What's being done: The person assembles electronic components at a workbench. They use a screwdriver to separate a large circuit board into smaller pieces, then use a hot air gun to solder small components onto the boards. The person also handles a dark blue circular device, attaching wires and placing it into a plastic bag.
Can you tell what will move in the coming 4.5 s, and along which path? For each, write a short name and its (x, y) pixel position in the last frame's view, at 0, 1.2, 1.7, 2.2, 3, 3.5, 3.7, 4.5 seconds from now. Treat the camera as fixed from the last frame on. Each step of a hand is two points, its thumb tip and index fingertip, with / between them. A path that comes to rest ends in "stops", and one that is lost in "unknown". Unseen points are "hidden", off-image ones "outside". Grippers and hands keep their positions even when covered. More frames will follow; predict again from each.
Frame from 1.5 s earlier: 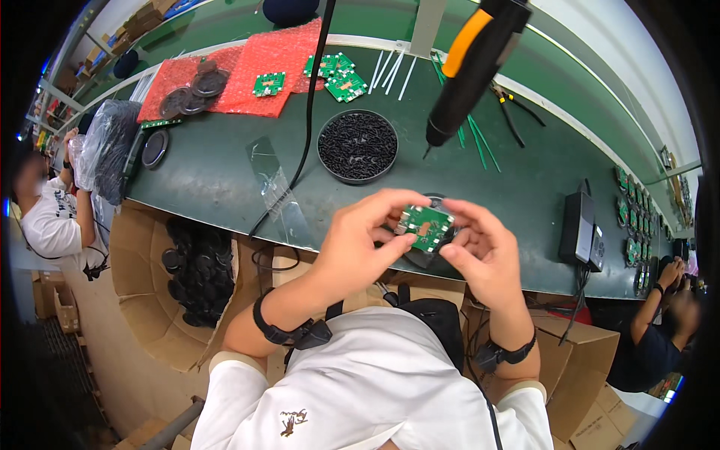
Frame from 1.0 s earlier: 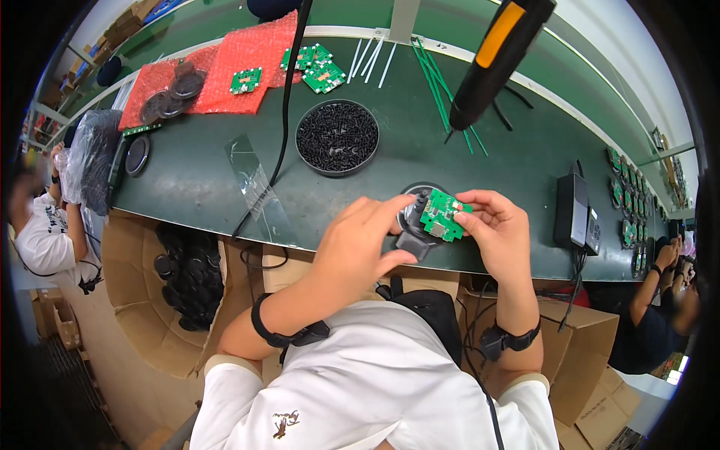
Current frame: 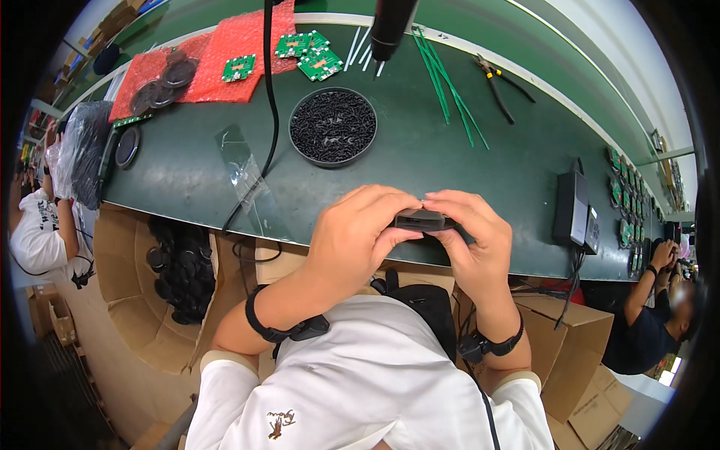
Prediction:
left hand: (413, 237)/(414, 205) (416, 235)/(411, 205) (411, 236)/(414, 209) (412, 238)/(418, 206) (405, 232)/(415, 204) (404, 233)/(417, 211) (394, 238)/(412, 217) (402, 274)/(411, 230)
right hand: (433, 226)/(430, 202) (433, 229)/(426, 203) (433, 228)/(431, 208) (432, 225)/(436, 212) (431, 224)/(439, 212) (434, 227)/(437, 217) (440, 233)/(429, 221) (420, 228)/(421, 204)

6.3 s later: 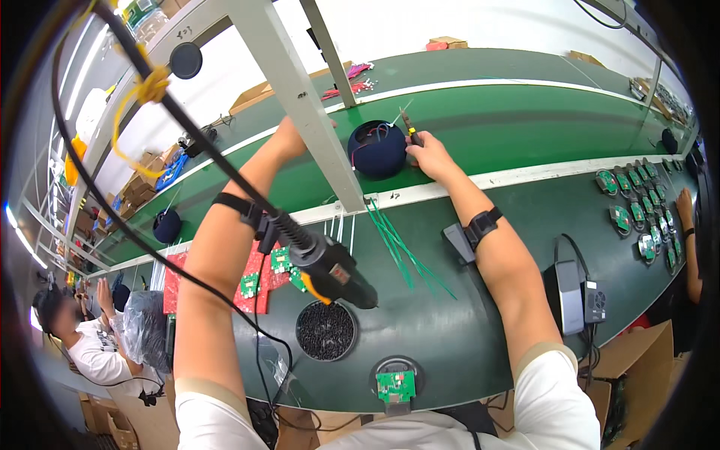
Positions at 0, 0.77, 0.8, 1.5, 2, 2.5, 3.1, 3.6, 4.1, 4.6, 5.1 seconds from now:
black and yellow cutting pliers: (414, 135) (407, 145) (406, 145) (405, 141) (427, 131) (435, 116) (433, 208) (425, 216) (424, 211) (444, 195) (389, 447)
dark blue round device: (167, 226) (167, 226) (167, 226) (167, 226) (167, 226) (167, 226) (167, 226) (200, 207) (193, 209) (304, 397) (319, 386)
white cable tie: (399, 115) (399, 115) (399, 115) (399, 115) (354, 84) (233, 251) (305, 248) hidden hidden hidden hidden
left hand: (323, 138)/(323, 123) (378, 158)/(384, 134) (378, 158)/(385, 134) (382, 152)/(391, 130) (350, 109)/(354, 111) (238, 278)/(240, 274) (312, 243)/(315, 242) (192, 211)/(188, 201) (193, 221)/(179, 205) (313, 448)/(300, 428) (345, 424)/(343, 404)
right hand: (409, 147)/(413, 141) (417, 162)/(410, 146) (417, 162)/(410, 146) (410, 153)/(409, 141) (427, 141)/(432, 130) (433, 121)/(443, 110) (431, 211)/(439, 197) (433, 214)/(439, 203) (432, 215)/(441, 204) (440, 199)/(454, 190) (393, 445)/(398, 430)

